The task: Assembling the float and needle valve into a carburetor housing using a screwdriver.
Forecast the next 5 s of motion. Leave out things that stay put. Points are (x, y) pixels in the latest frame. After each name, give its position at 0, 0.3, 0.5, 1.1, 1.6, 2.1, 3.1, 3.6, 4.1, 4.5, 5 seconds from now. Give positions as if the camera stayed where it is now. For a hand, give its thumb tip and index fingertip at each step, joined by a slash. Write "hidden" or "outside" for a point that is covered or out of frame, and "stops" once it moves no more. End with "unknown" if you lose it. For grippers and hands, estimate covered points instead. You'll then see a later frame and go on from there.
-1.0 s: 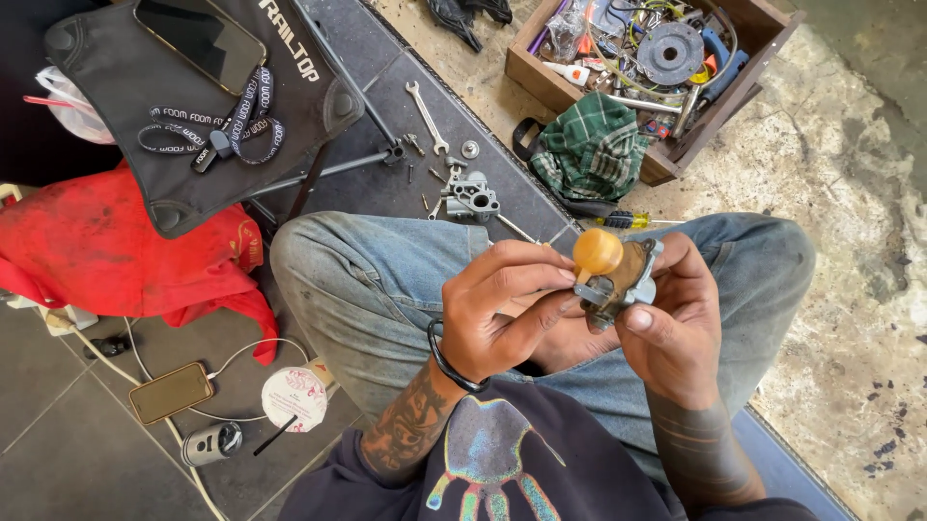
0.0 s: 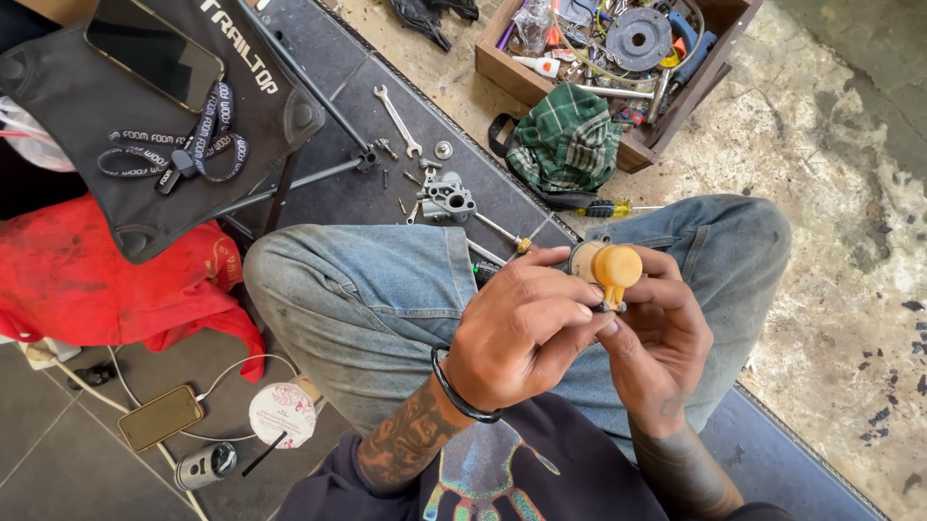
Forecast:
carburetor housing with yellow float: (604, 272) (619, 261) (612, 257) (601, 270) (617, 271) (622, 278) (618, 276) (615, 273) (578, 275) (570, 291) (560, 305)
left hand: (606, 319)/(586, 311) (615, 313)/(617, 303) (610, 299)/(614, 286) (612, 304)/(627, 287) (613, 323)/(625, 305) (602, 340)/(613, 315) (603, 353)/(609, 312) (599, 349)/(608, 309) (583, 315)/(562, 234) (588, 314)/(574, 243) (580, 317)/(583, 262)
right hand: (602, 323)/(620, 296) (626, 310)/(645, 284) (630, 303)/(644, 276) (629, 312)/(631, 290) (623, 323)/(642, 304) (620, 327)/(639, 300) (612, 318)/(637, 302) (608, 315)/(631, 295) (584, 321)/(597, 298) (602, 324)/(598, 304) (597, 324)/(588, 308)

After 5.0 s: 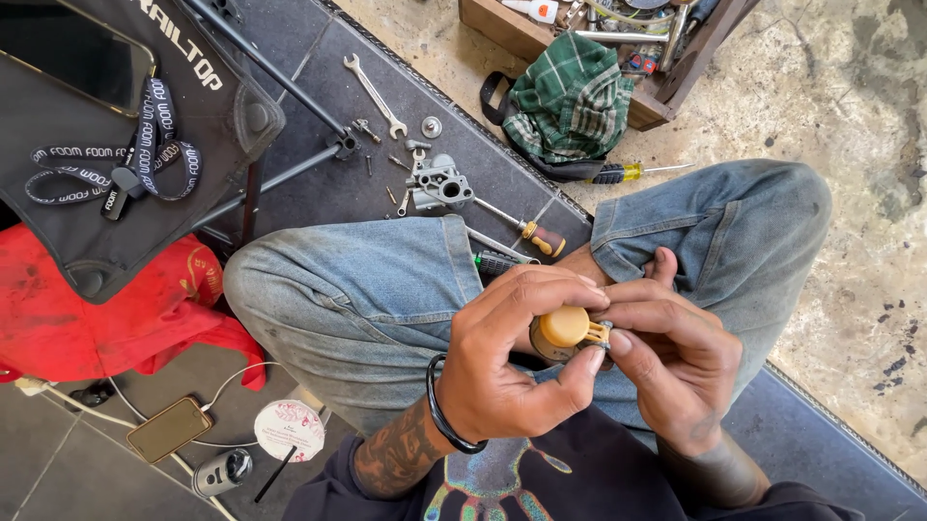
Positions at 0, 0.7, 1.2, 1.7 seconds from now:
left hand: (591, 357)/(595, 299) (586, 350)/(591, 292) (588, 360)/(589, 300) (584, 343)/(581, 270)

